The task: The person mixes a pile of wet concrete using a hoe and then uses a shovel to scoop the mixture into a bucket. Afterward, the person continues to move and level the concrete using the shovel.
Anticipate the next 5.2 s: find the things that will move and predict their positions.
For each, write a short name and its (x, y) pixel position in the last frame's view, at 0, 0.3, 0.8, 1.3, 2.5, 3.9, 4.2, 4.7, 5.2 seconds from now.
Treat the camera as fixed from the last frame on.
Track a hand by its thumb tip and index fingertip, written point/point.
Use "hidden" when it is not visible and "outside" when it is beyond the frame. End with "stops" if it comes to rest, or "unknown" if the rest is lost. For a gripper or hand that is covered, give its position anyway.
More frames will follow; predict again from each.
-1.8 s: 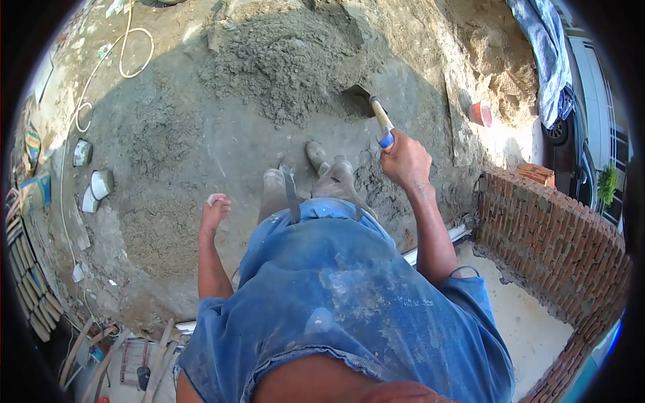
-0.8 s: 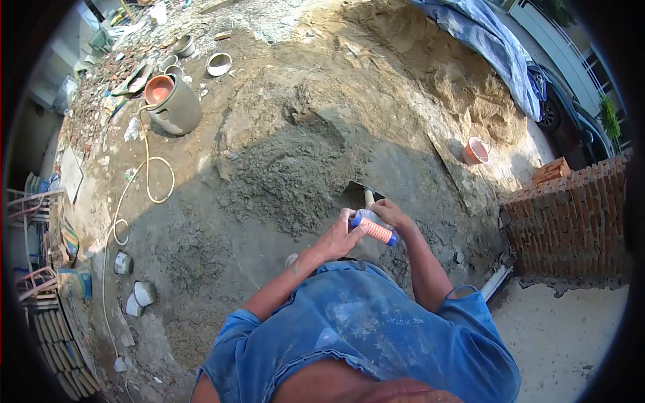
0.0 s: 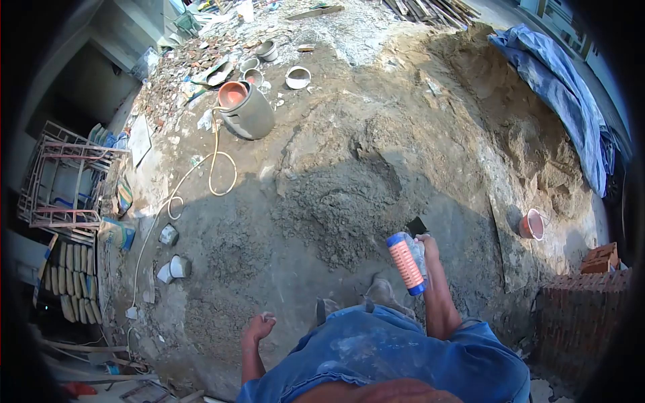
shovel with orange and blue D-grip: (414, 247) (396, 257) (427, 254) (415, 264) (369, 313) (373, 327) stops
left hand: (274, 319)/(271, 313) (288, 326)/(287, 321) (282, 332)/(282, 330) (283, 311)/(284, 306) (270, 312)/(271, 307) (279, 338)/(279, 333) (277, 335)/(278, 330) (281, 336)/(282, 332) (285, 340)/(288, 332)
right hand: (414, 233)/(416, 234) (389, 247)/(391, 249) (425, 241)/(421, 242) (415, 247)/(412, 254) (362, 312)/(363, 314) (367, 326)/(368, 327) stops

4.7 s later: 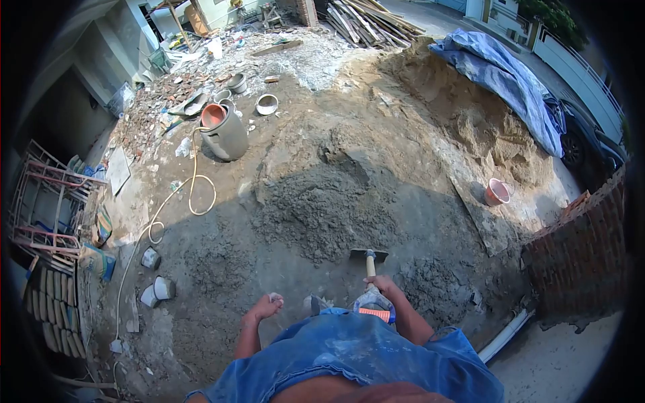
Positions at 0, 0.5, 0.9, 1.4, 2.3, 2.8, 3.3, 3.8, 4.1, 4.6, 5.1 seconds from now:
shovel with orange and blue D-grip: (371, 278) (372, 279) (372, 280) (370, 282) (359, 283) (405, 349) outside outside outside hidden hidden
left hand: (282, 299)/(282, 297) (289, 290)/(289, 285) (286, 296)/(285, 290) (283, 299)/(282, 294) (294, 269)/(303, 257) (430, 340)/(420, 349) outside (385, 297)/(385, 288) (367, 324)/(365, 317) (351, 348)/(350, 341) (293, 333)/(293, 334)
right hand: (365, 278)/(366, 280) (365, 279)/(366, 281) (364, 280)/(366, 282) (364, 282)/(365, 284) (358, 275)/(357, 278) (419, 337)/(410, 325) (455, 397)/outside outside outside outside (383, 336)/(386, 327)

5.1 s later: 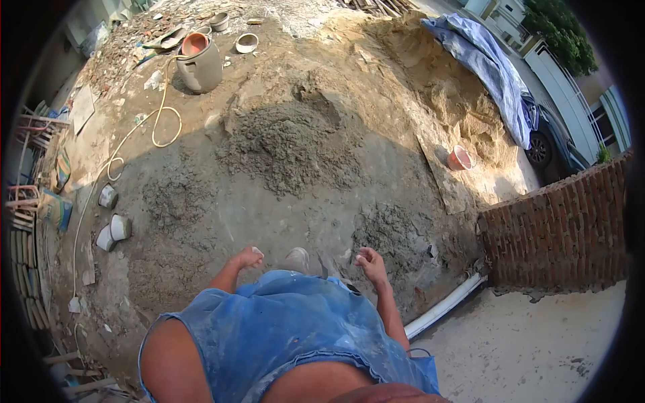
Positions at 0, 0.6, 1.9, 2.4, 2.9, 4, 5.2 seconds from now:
hoe with long wooden handle: outside outside outside outside (195, 400) (264, 84) (342, 185)
left hand: (262, 253)/(262, 255) (233, 271)/(235, 273) outside/(229, 391) (219, 397)/(214, 393) (194, 367)/(195, 365) (224, 138)/(235, 128) (199, 152)/(200, 152)
right hand: (359, 254)/(361, 247) (369, 220)/(369, 222) (237, 208)/(237, 207) (259, 217)/(262, 215) (236, 205)/(238, 204) (309, 132)/(310, 136) (350, 194)/(350, 197)

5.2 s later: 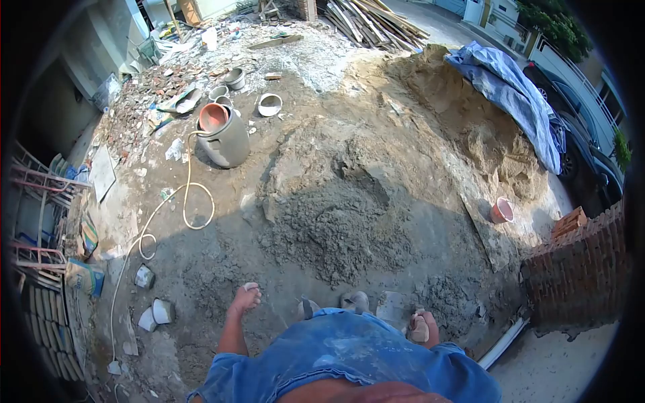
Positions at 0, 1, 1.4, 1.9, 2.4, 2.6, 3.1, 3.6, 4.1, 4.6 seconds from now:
hoe with long wooden handle: (418, 324) (400, 276) (399, 276) (398, 274) (397, 271) (398, 271) (401, 274) (403, 273) stops
left hand: (256, 287)/(257, 284) (278, 355)/(278, 354) (260, 332)/(259, 330) (260, 344)/(261, 344) (260, 337)/(260, 335) (243, 296)/(241, 288) (368, 337)/(397, 244) (279, 285)/(272, 274) (272, 347)/(270, 346) (262, 318)/(263, 316)
right hand: (417, 307)/(417, 310) (396, 279)/(399, 280) (395, 281)/(398, 284) (395, 277)/(397, 283) (394, 276)/(397, 279) (396, 276)/(398, 280) (398, 277)/(401, 279) (399, 274)/(401, 279) stops

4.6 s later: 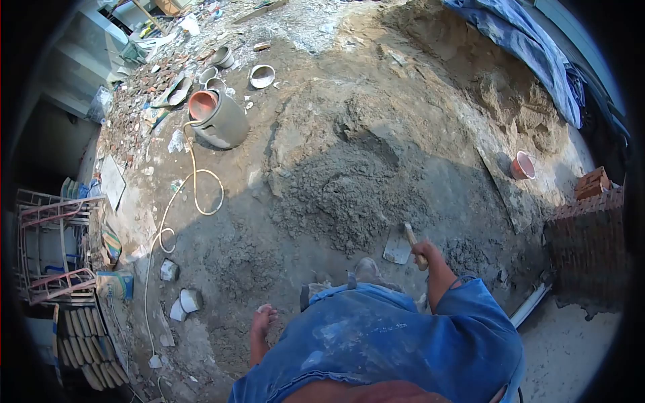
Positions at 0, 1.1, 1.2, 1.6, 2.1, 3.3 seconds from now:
hoe with long wooden handle: (416, 248) (419, 279) (417, 280) (416, 276) (419, 272) (400, 161)
left hand: (269, 305)/(270, 303) (277, 273)/(279, 272) (276, 276)/(279, 275) (277, 273)/(280, 272) (283, 259)/(285, 259) (384, 190)/(386, 183)
right hand: (412, 248)/(415, 251) (412, 285)/(413, 288) (410, 285)/(411, 288) (409, 281)/(410, 284) (412, 278)/(413, 281) (405, 152)/(401, 157)

